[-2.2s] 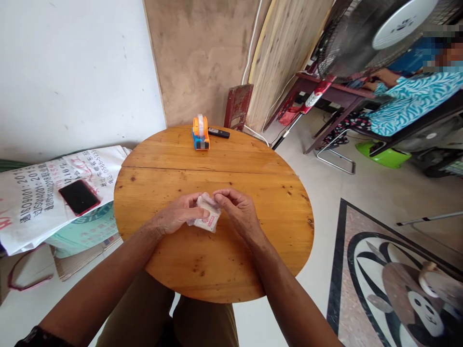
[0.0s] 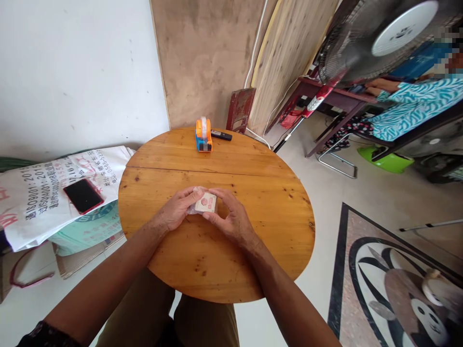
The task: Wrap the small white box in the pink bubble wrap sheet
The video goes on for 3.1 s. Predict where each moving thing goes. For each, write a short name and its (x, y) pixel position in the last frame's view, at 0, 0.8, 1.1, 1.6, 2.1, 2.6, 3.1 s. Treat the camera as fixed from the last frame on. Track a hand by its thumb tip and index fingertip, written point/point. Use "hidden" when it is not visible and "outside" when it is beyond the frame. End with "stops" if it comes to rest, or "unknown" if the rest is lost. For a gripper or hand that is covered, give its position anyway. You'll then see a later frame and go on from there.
left hand: (206, 189)/(210, 194) (203, 196)/(201, 187) (203, 197)/(202, 186) (198, 191)/(197, 185) (203, 195)/(202, 194) stops
right hand: (205, 213)/(206, 189) (207, 216)/(211, 186) (209, 212)/(210, 187) (212, 207)/(215, 186) (214, 203)/(212, 197) (210, 201)/(207, 199) (211, 191)/(211, 195)

